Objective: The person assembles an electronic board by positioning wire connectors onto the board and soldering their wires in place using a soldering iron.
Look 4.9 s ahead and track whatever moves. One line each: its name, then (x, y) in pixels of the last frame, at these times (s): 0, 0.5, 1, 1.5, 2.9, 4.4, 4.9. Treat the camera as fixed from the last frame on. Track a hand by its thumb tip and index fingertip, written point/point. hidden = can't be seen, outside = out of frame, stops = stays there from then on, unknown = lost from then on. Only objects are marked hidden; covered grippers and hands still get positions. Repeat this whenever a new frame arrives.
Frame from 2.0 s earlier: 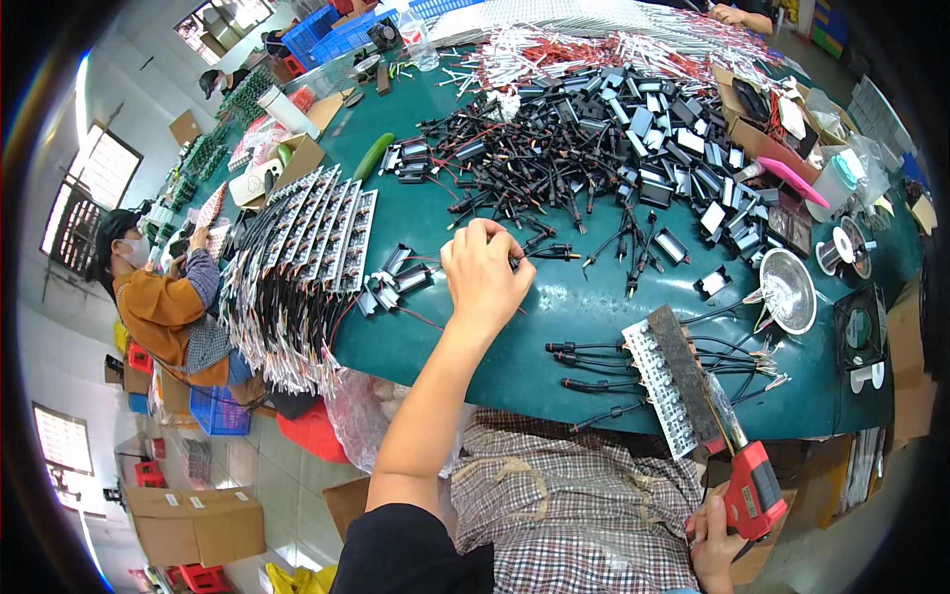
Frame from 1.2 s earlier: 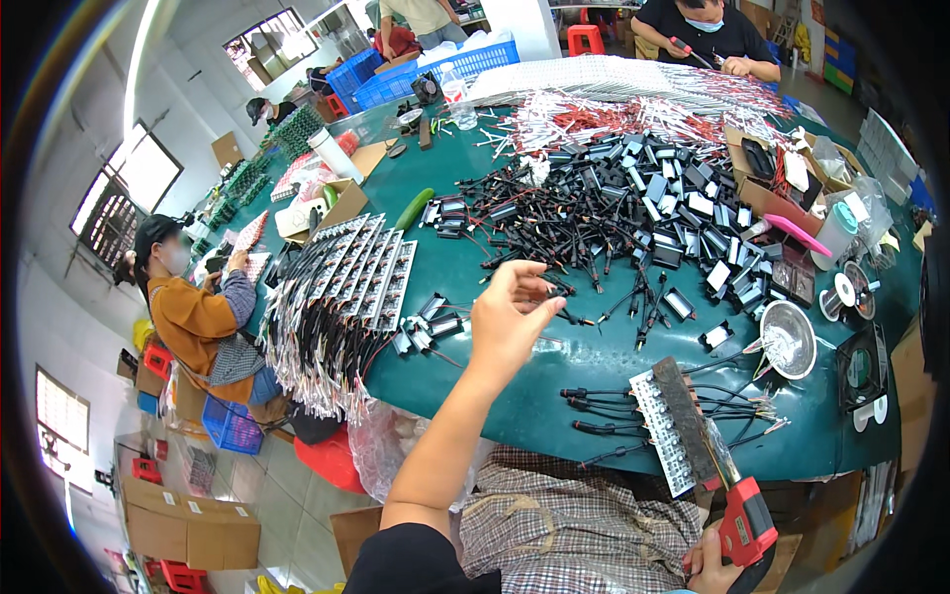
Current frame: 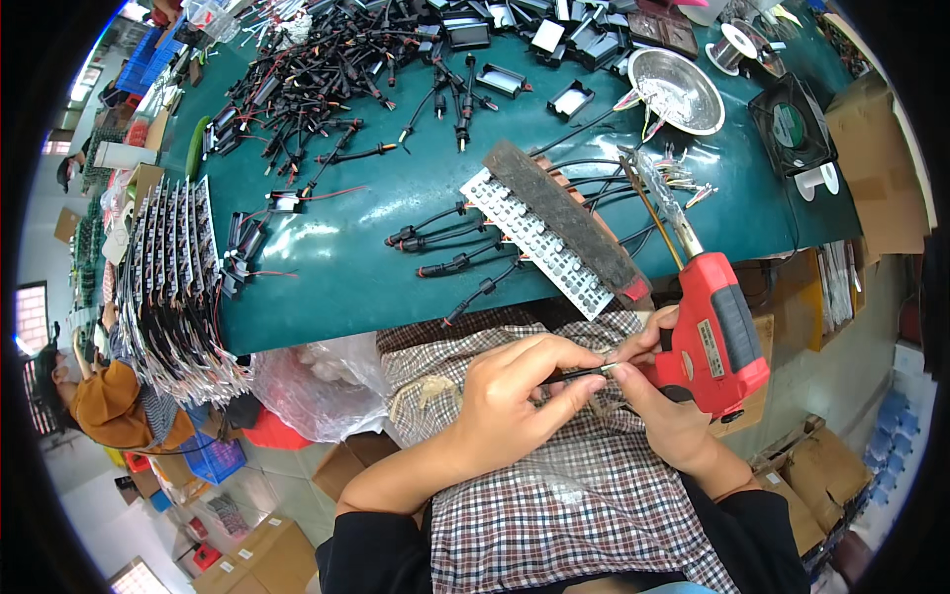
red soldering gun: (712, 327) (711, 329) (709, 337) (688, 339) (696, 384) (707, 387) (705, 394)
black wire connector: (572, 374) (571, 375) (585, 361) (584, 366) (521, 280) (516, 291) (515, 292)
left hand: (591, 386)/(588, 364) (595, 381)/(587, 358) (592, 372)/(582, 348) (575, 388)/(582, 378) (530, 287)/(523, 281) stops
right hand: (612, 376)/(646, 320) (611, 372)/(643, 319) (608, 372)/(645, 321) (602, 373)/(622, 332) (641, 417)/(642, 394) (647, 422)/(648, 392) (647, 424)/(648, 401)

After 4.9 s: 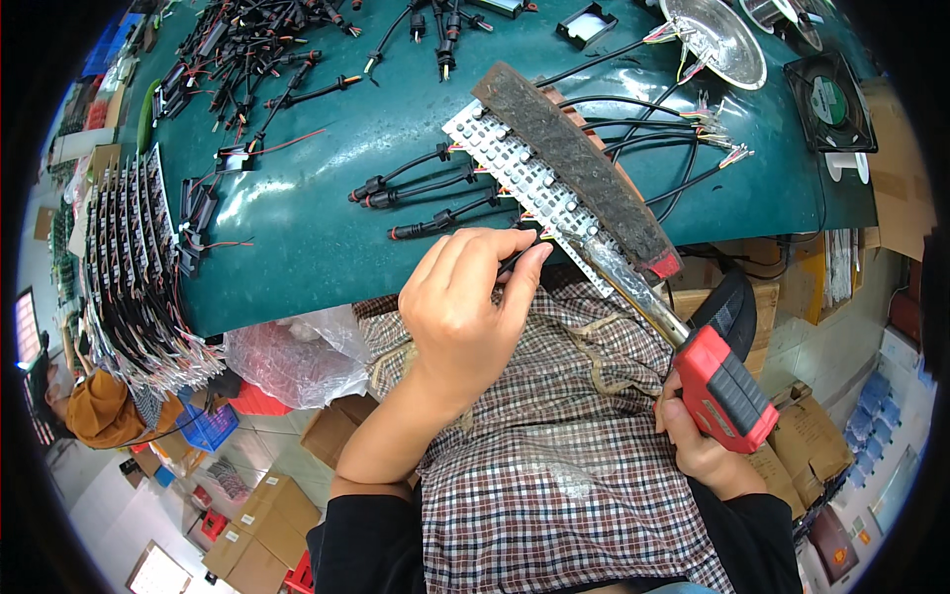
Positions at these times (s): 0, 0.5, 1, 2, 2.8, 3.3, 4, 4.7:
red soldering gun: (720, 382) (712, 377) (710, 379) (733, 381) (718, 382) (714, 382) (732, 363) (722, 386)
left hand: (540, 246)/(523, 243) (537, 250)/(524, 248) (537, 248)/(526, 248) (528, 244)/(527, 226) (538, 239)/(536, 224) (542, 243)/(535, 227) (550, 247)/(541, 227) (539, 255)/(533, 233)
right hand: (656, 409)/(658, 383) (649, 407)/(653, 384) (648, 409)/(652, 384) (671, 404)/(677, 392) (652, 412)/(655, 385) (651, 412)/(652, 385) (685, 389)/(678, 386) (669, 408)/(667, 410)

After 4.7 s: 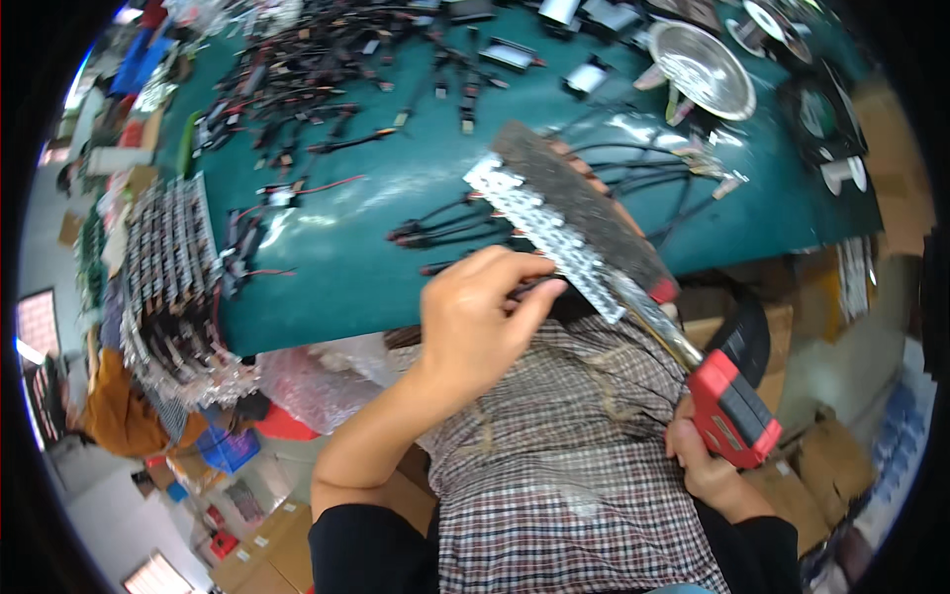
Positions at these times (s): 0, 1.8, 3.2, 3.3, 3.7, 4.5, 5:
red soldering gun: (729, 402) (722, 408) (842, 367) (829, 371) (818, 376) (743, 318) (726, 351)
black wire connector: (527, 287) hidden hidden (495, 302) stops
black wire connector: (352, 143) (352, 143) (352, 143) (352, 143) (304, 116) (609, 355) (619, 368)
left hand: (551, 286)/(545, 267) (548, 289)/(553, 273) (535, 254)/(531, 241) (446, 181)/(447, 162) (302, 120)/(302, 116) (601, 351)/(606, 341) (604, 392)/(612, 372)
right hand: (678, 427)/(677, 429) (663, 438)/(666, 414) (830, 348)/(849, 336) (814, 354)/(831, 342) (792, 366)/(808, 355) (632, 363)/(667, 304) (629, 373)/(659, 325)

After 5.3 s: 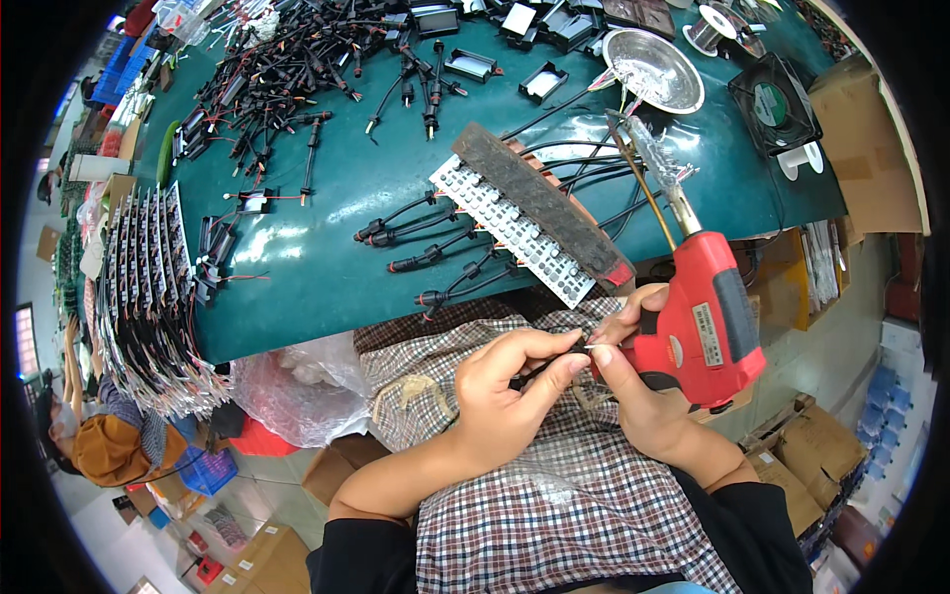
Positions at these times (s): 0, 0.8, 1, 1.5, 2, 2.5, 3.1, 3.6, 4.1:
red soldering gun: (708, 313) (703, 320) (724, 366) (700, 388) (693, 380) (707, 383) (709, 386) (702, 389) (698, 388)
black wire connector: (546, 361) (509, 331) (516, 304) (519, 296) (522, 292) (523, 291) (510, 297) (512, 298) (512, 305)
left hand: (580, 360)/(569, 334) (539, 318)/(527, 299) (527, 309)/(518, 296) (527, 299)/(518, 286) (528, 294)/(519, 287) stops
right hand: (602, 349)/(642, 296) (611, 353)/(634, 306) (650, 393)/(655, 364) (644, 423)/(647, 397) (638, 416)/(640, 389) (646, 414)/(647, 394) (651, 420)/(649, 396) (652, 414)/(659, 421) (644, 418)/(643, 404)

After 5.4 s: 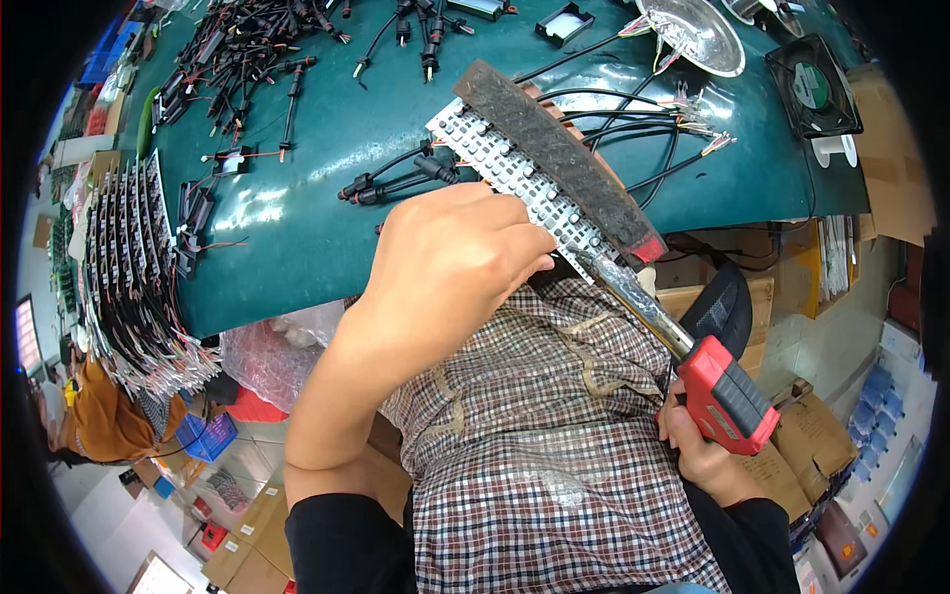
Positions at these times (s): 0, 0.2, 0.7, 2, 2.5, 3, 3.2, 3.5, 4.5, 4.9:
red soldering gun: (723, 389) (721, 391) (719, 389) (726, 396) (742, 390) (752, 387) (752, 383) (749, 387) (714, 399) (721, 404)
black wire connector: (439, 168) (442, 158) (445, 146) hidden (463, 133) (455, 138) (442, 149) (524, 253) hidden hidden
right hand: (668, 414)/(671, 392) (659, 420)/(661, 390) (652, 419)/(655, 387) (659, 421)/(662, 398) (679, 412)/(683, 396) (689, 406)/(695, 373) (695, 402)/(703, 367) (685, 410)/(693, 373) (652, 427)/(658, 402) (657, 429)/(660, 406)

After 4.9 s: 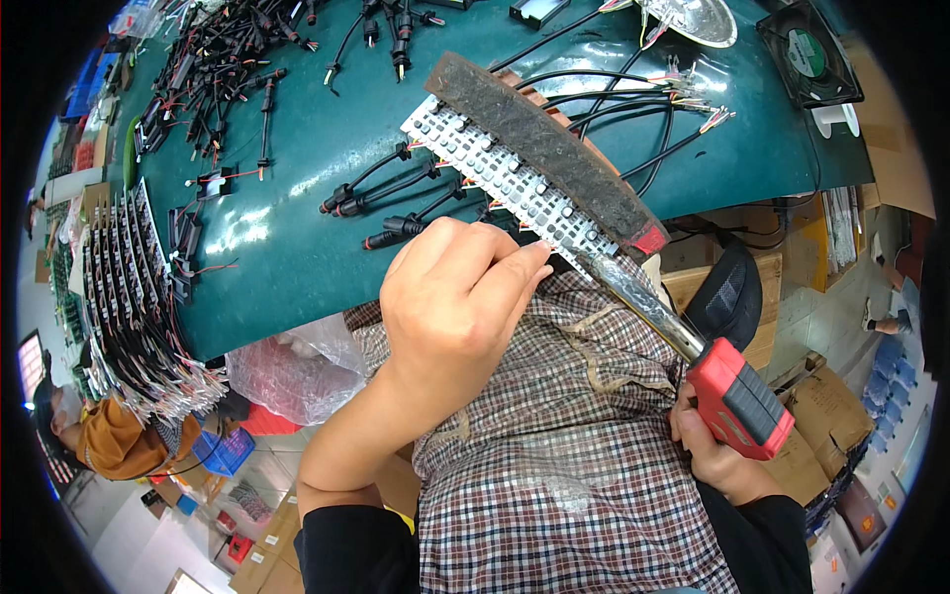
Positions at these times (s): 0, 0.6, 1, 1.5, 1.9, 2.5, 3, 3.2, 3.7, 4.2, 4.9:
red soldering gun: (735, 394) (758, 382) (776, 353) (762, 351) (768, 355) (666, 291) (683, 294) (707, 288) (753, 302) (732, 293) (752, 394)
black wire connector: hidden hidden (501, 249) (490, 281) stops
black wire connector: (266, 122) (266, 122) (266, 122) (266, 122) (203, 270) (583, 341) (576, 360) (581, 356) (570, 307) (590, 338) (528, 277)
left hand: (530, 272)/(539, 247) (529, 274)/(538, 252) (516, 255)/(497, 247) (251, 164)/(236, 165) (132, 201)/(139, 162) (584, 341)/(581, 321) (591, 361)/(598, 339) (591, 361)/(585, 342) (578, 329)/(564, 301) (578, 352)/(584, 334) (546, 275)/(529, 273)
right hand: (669, 423)/(672, 399) (687, 407)/(686, 394) (720, 375)/(719, 340) (714, 367)/(708, 336) (706, 373)/(711, 336) (606, 350)/(661, 261) (611, 364)/(653, 289) (614, 354)/(648, 283) (619, 340)/(681, 272) (603, 339)/(654, 270) (668, 438)/(682, 380)

